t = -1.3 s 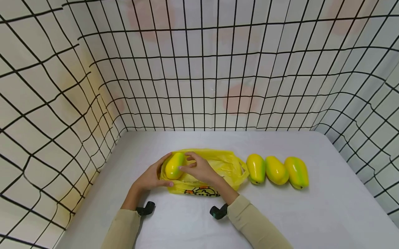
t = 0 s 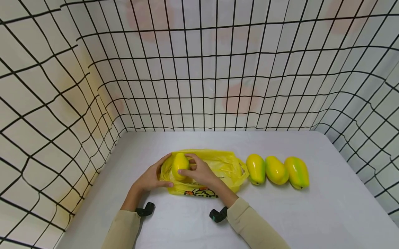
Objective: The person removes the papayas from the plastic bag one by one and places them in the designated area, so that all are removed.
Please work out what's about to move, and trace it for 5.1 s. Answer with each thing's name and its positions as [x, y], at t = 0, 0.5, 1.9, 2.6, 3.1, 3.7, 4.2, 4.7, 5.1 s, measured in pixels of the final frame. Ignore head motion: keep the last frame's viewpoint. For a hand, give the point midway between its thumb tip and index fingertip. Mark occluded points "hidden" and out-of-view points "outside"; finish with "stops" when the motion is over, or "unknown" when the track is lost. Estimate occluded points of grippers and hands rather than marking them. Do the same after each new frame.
yellow-green papaya: [181, 167] [187, 166] [211, 165] [222, 164] [230, 163] [242, 161] [256, 160] [273, 158] [292, 157]
right hand: [185, 162] [191, 162] [215, 160] [226, 160] [234, 160] [246, 159] [262, 157] [279, 155] [298, 154]

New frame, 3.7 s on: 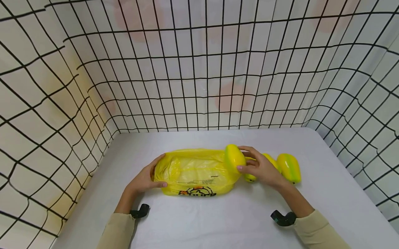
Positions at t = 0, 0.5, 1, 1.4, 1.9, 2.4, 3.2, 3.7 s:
yellow-green papaya: [235, 159] [249, 157] [265, 155] [283, 154] [302, 155] [310, 158] [310, 166] [309, 168]
right hand: [240, 157] [254, 155] [271, 152] [289, 151] [309, 152] [316, 154] [315, 160] [312, 162]

